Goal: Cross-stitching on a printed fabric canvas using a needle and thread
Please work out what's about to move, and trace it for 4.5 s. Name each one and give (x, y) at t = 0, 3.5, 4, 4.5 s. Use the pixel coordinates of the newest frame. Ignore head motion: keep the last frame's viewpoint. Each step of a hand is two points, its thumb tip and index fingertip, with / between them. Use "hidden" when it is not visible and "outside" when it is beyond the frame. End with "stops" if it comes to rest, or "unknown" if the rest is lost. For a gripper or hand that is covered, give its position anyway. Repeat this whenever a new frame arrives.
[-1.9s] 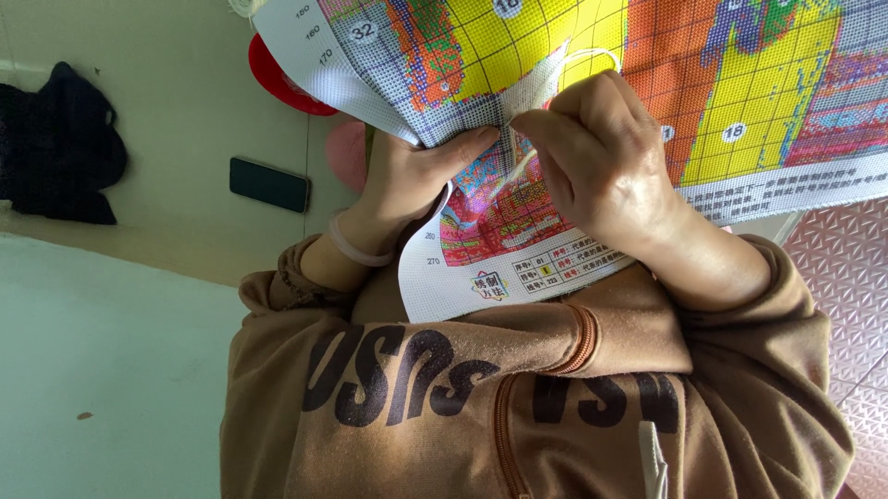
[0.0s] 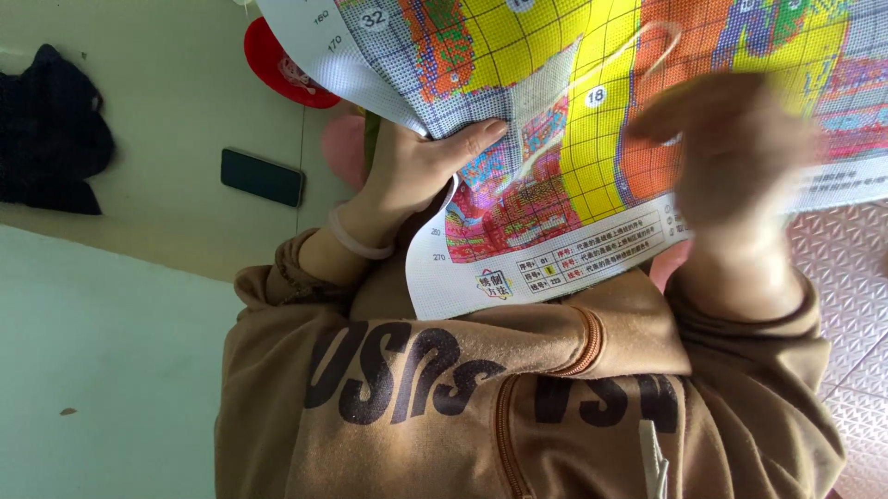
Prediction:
needle with white thread: (627, 128) hidden (528, 156) (528, 124)
left hand: (502, 127)/(470, 84) (504, 121)/(479, 61) (506, 126)/(482, 61) (509, 124)/(486, 65)

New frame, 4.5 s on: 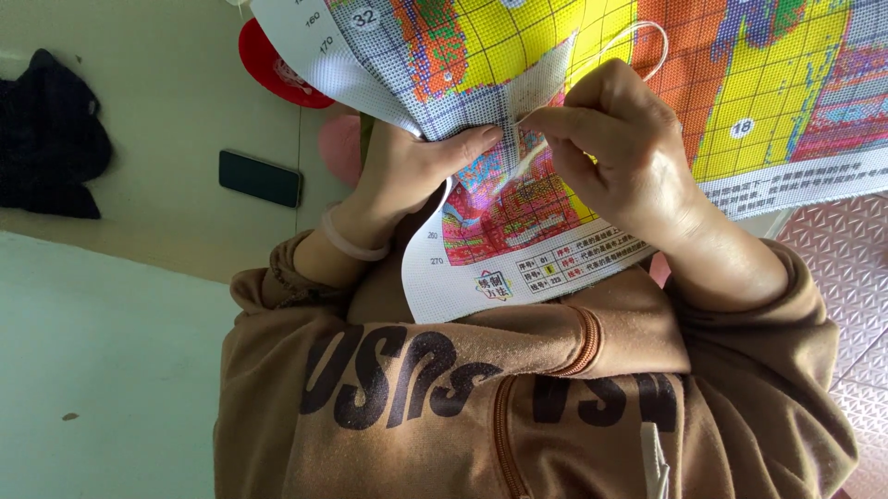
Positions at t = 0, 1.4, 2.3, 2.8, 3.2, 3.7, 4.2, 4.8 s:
printed cross-stitch canvas: (597, 111) (598, 110) (598, 112) (596, 109) (593, 110) (593, 108) (578, 99) (585, 109)
needle with white thread: (519, 125) (524, 121) (520, 125) (563, 152) (545, 163) (521, 179) (489, 172) (495, 165)
left hand: (500, 125)/(476, 66) (502, 140)/(493, 116) (510, 125)/(487, 72) (498, 129)/(484, 83) (463, 153)/(444, 134) (467, 193)/(456, 177) (451, 122)/(436, 103) (472, 113)/(454, 94)
right hand: (556, 123)/(528, 119) (552, 94)/(535, 100) (537, 100)/(538, 110) (615, 173)/(607, 168) unknown

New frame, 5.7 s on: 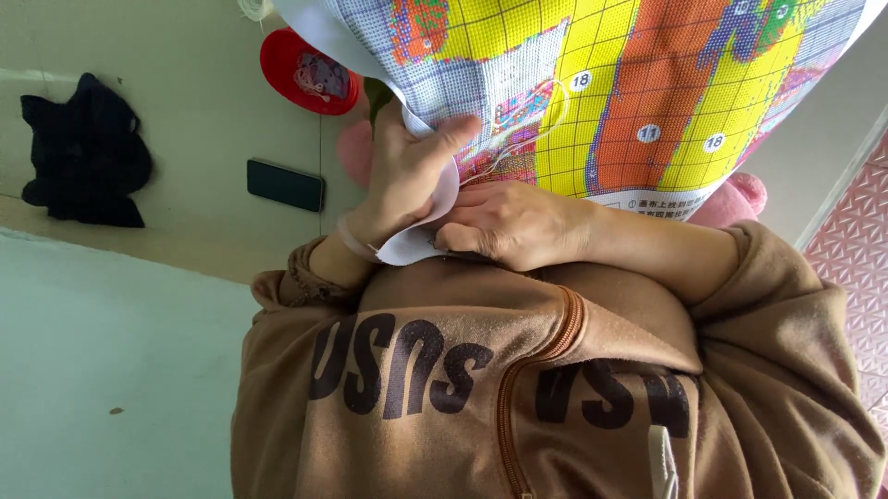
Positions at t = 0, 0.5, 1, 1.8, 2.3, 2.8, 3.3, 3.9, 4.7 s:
needle with white thread: (472, 180) (518, 177) (513, 146) (506, 98) (503, 95) (502, 96) (503, 96) (515, 95) (489, 102)
left hand: (475, 119)/(463, 101) (473, 110)/(468, 86) (478, 100)/(472, 105) (483, 99)/(480, 74) (484, 100)/(479, 70) (486, 98)/(483, 74) (488, 102)/(482, 76) (493, 96)/(488, 76) (496, 107)/(489, 91)
right hand: (451, 245)/(452, 243) (617, 226)/(582, 181) outside/(765, 15) (540, 101)/(516, 95) (533, 113)/(512, 89) (540, 107)/(514, 92) (536, 108)/(515, 92) (543, 70)/(533, 83) (517, 96)/(502, 98)

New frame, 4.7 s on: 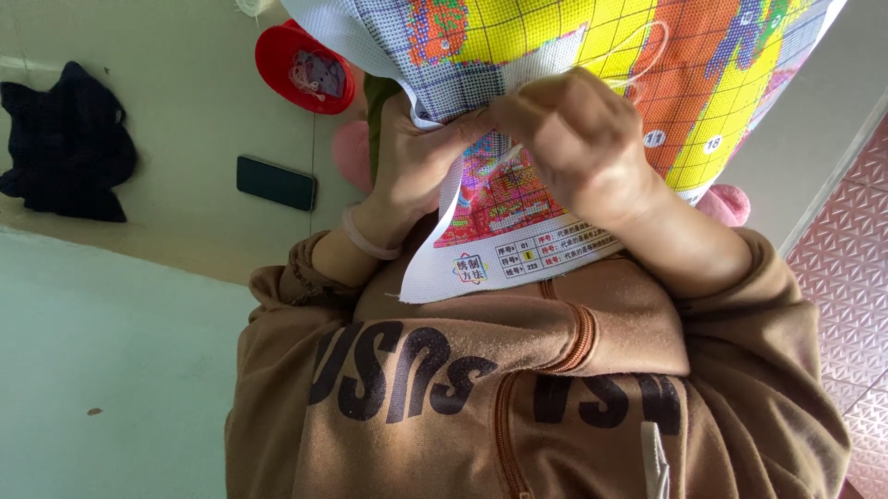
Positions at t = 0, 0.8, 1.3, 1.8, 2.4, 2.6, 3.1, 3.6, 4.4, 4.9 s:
needle with white thread: (490, 109) (504, 131) (513, 144) (516, 110) (513, 110) (512, 110) (521, 111) (524, 115) (486, 140) (499, 130)
left hand: (496, 115)/(490, 98) (495, 105)/(486, 92) (491, 107)/(486, 100) (497, 108)/(490, 95) (498, 113)/(490, 98) (497, 113)/(490, 102) (500, 112)/(491, 99) (505, 112)/(498, 101) (501, 115)/(489, 120) (498, 126)/(490, 122)

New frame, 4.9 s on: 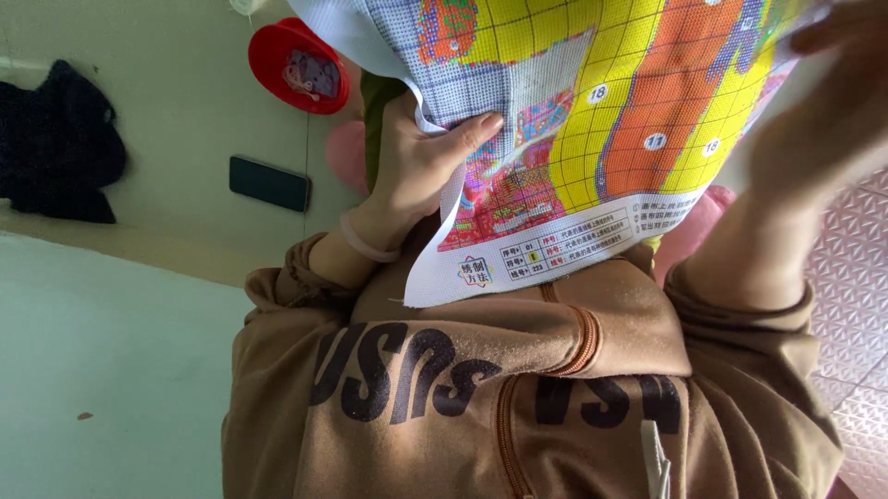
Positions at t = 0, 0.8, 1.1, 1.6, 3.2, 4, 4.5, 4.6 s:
needle with white thread: (499, 131) (520, 114) (519, 115) (529, 122) hidden (523, 119) stops
left hand: (498, 127)/(489, 123) (500, 114)/(496, 105) (502, 119)/(495, 109) (510, 121)/(503, 108) (503, 120)/(490, 120) (508, 116)/(505, 104) (507, 114)/(500, 112) (508, 116)/(502, 103)

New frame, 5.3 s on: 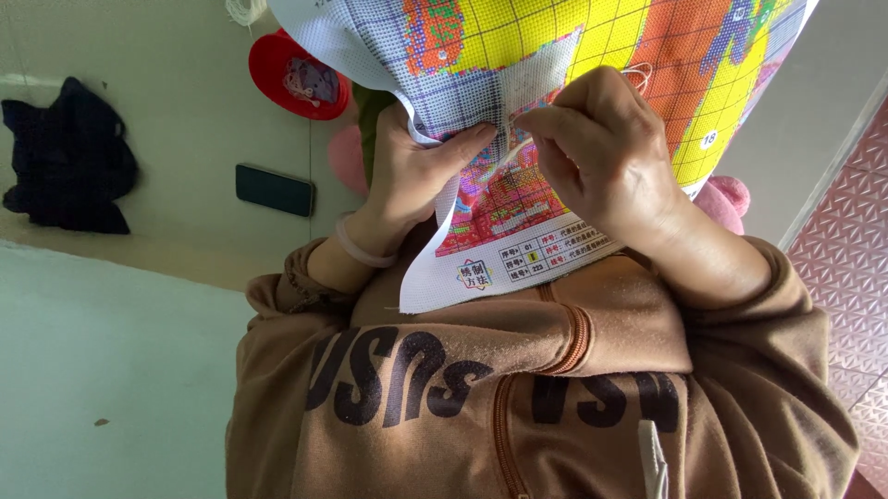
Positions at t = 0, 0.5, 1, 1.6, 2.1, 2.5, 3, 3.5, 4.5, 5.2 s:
needle with white thread: (512, 121) (510, 124) (509, 124) (520, 123) (518, 126) (516, 126) (543, 130) (665, 96) (507, 124) (520, 126)
left hand: (495, 122)/(484, 120) (493, 122)/(486, 114) (495, 122)/(489, 117) (503, 123)/(497, 109) (502, 125)/(493, 112) (503, 129)/(497, 114) (495, 127)/(488, 105) (493, 123)/(457, 134) (495, 123)/(487, 114) (505, 131)/(498, 115)
right hand: (540, 121)/(520, 114) (542, 127)/(519, 119) (539, 126)/(520, 116) (537, 100)/(529, 113) (532, 103)/(527, 117) (529, 105)/(527, 115) (570, 130)/(548, 131) (717, 75)/(693, 83) (535, 131)/(519, 119) (534, 106)/(529, 117)

